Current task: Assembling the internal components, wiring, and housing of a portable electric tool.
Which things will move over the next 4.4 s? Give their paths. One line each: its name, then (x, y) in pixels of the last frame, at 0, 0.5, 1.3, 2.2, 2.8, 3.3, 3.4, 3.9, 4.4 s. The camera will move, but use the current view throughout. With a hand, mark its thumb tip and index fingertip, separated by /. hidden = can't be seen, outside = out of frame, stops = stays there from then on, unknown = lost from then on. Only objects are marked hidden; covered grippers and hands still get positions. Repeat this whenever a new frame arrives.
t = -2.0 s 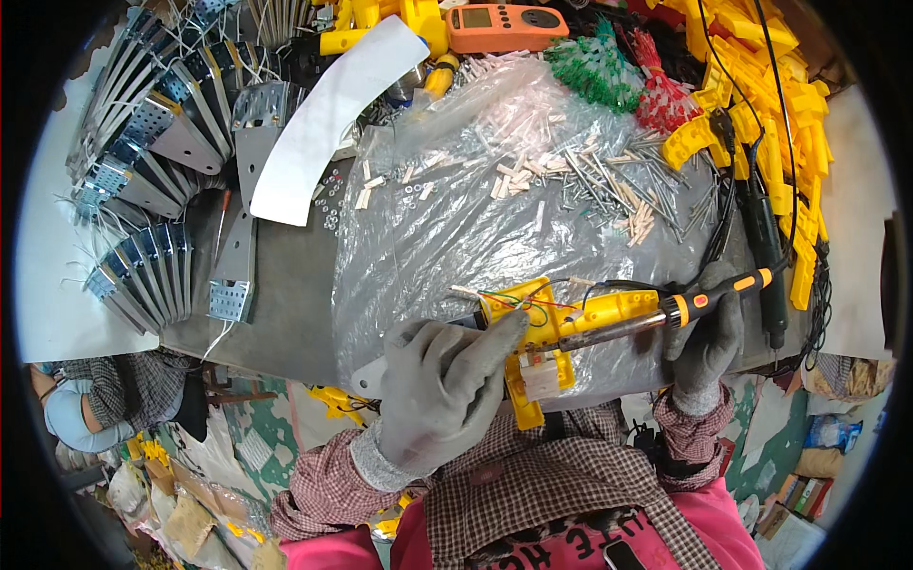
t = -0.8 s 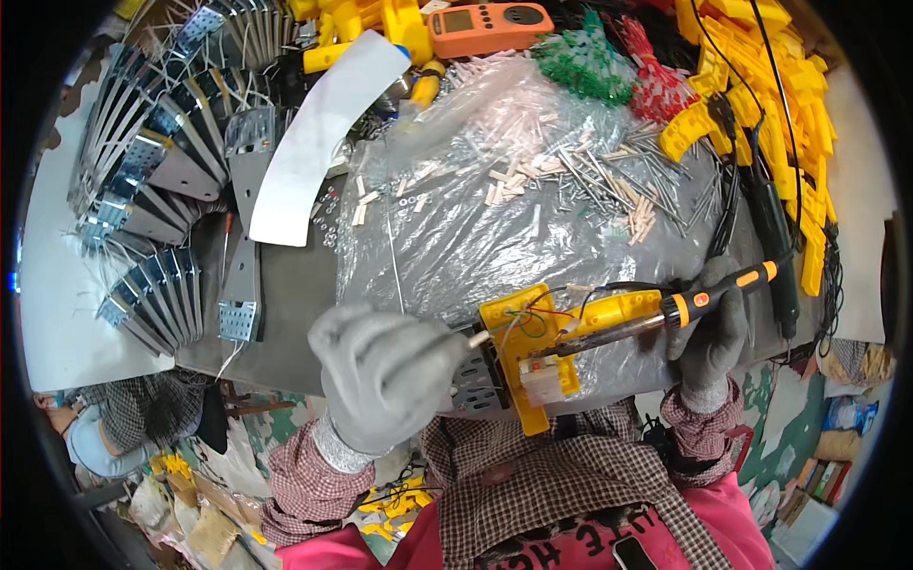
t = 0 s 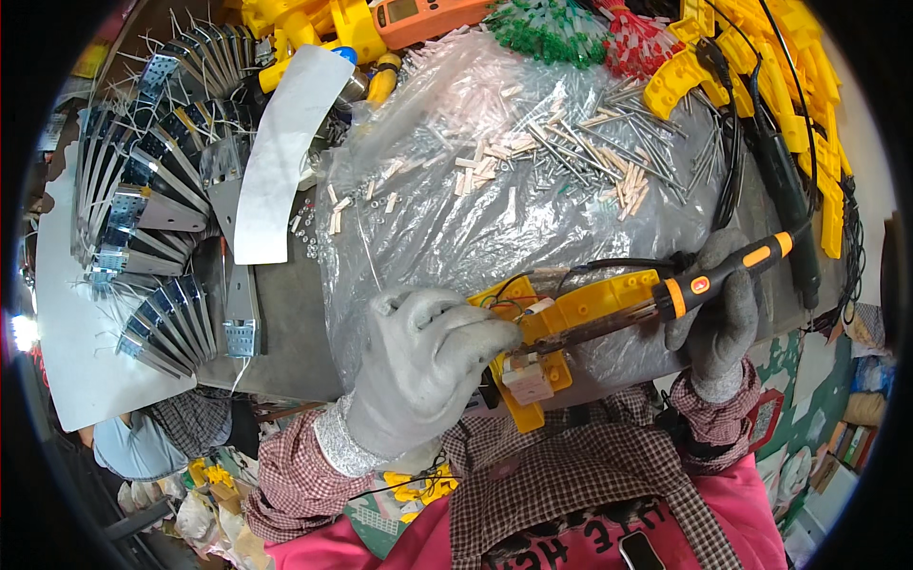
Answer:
black and orange soldering iron: (676, 295) (675, 295) (689, 309) (690, 309) (692, 307) (693, 305) stops
yellow tool housing assembly with wiring and metal plate: (536, 326) (540, 324) (552, 327) (556, 327) (555, 331) (553, 331) (552, 332) (520, 336) (521, 335)
left hand: (475, 352)/(502, 335) (484, 356)/(517, 335) (490, 356)/(525, 336) (497, 354)/(524, 334) (498, 350)/(524, 329) (488, 348)/(527, 317) (487, 348)/(527, 314) (426, 394)/(455, 383) (442, 391)/(476, 372)
right hand: (739, 273)/(700, 250) (734, 271)/(697, 250) (751, 287)/(718, 270) (751, 283)/(722, 265) (751, 279)/(722, 267) (752, 276)/(724, 265) (751, 278)/(723, 267) (754, 278)/(723, 264) (754, 278)/(724, 249)

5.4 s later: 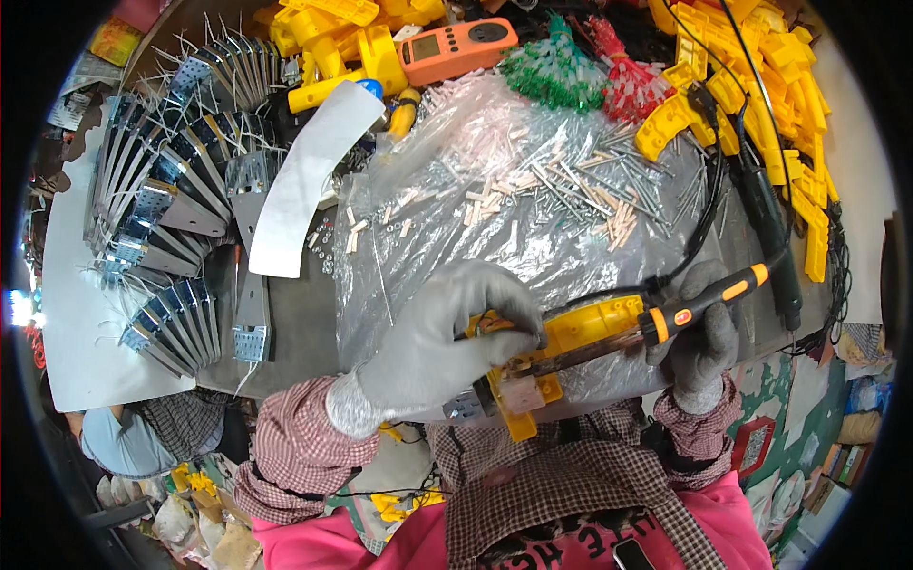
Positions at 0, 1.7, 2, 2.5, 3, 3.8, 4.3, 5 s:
black and orange soldering iron: (662, 323) (688, 308) (710, 110) (540, 11) (545, 20) stops
yellow tool housing assembly with wiring and metal plate: (545, 345) (533, 332) (541, 335) (539, 331) (533, 334) (525, 338) (521, 337) (518, 341)
left hand: (508, 349)/(531, 330) (493, 376)/(540, 350) (502, 378)/(541, 351) (514, 378)/(553, 347) (501, 380)/(545, 352) (503, 382)/(538, 355) (487, 378)/(534, 357) (471, 386)/(491, 379)
right hand: (716, 310)/(683, 290) (745, 275)/(713, 270) (755, 165)/(721, 108) (589, 17)/outside (563, 408)/(550, 378) (545, 422)/(523, 381) (541, 428)/(519, 390) (543, 425)/(528, 379)

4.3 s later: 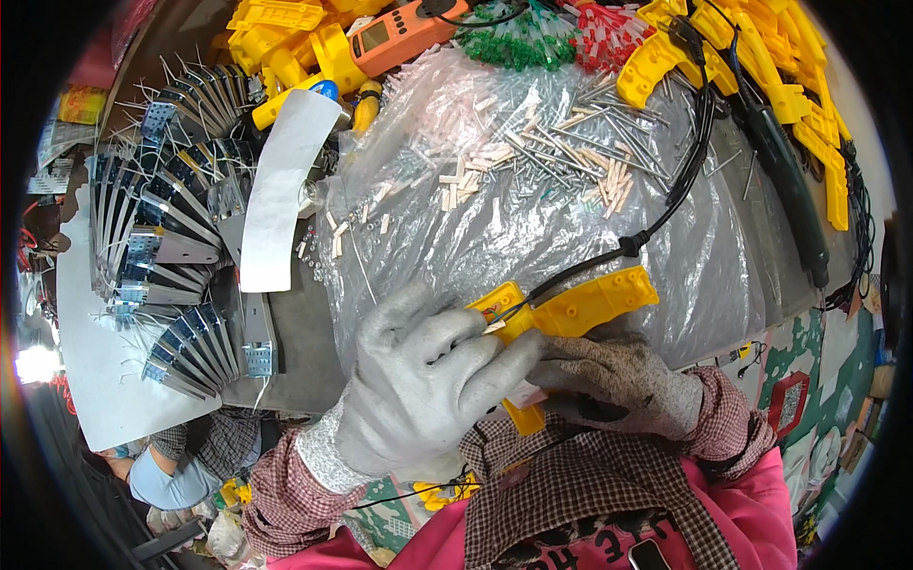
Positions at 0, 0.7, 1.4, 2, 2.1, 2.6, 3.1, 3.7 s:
yellow tool housing assembly with wiring and metal plate: (519, 323) (515, 328) (515, 330) (513, 333) (509, 336) (518, 331) (518, 346) (516, 344)
left hand: (483, 372)/(527, 348) (467, 382)/(486, 374) (473, 393)/(495, 385) (469, 372)/(479, 354) (473, 373)/(477, 356) (479, 377)/(489, 365) (492, 322)/(497, 292) (417, 350)/(401, 320)
right hand: (552, 416)/(522, 380) (553, 414)/(528, 369) (557, 405)/(520, 373) (554, 404)/(518, 378) (552, 409)/(521, 381) (558, 408)/(521, 379) (561, 344)/(544, 290) (641, 338)/(642, 295)

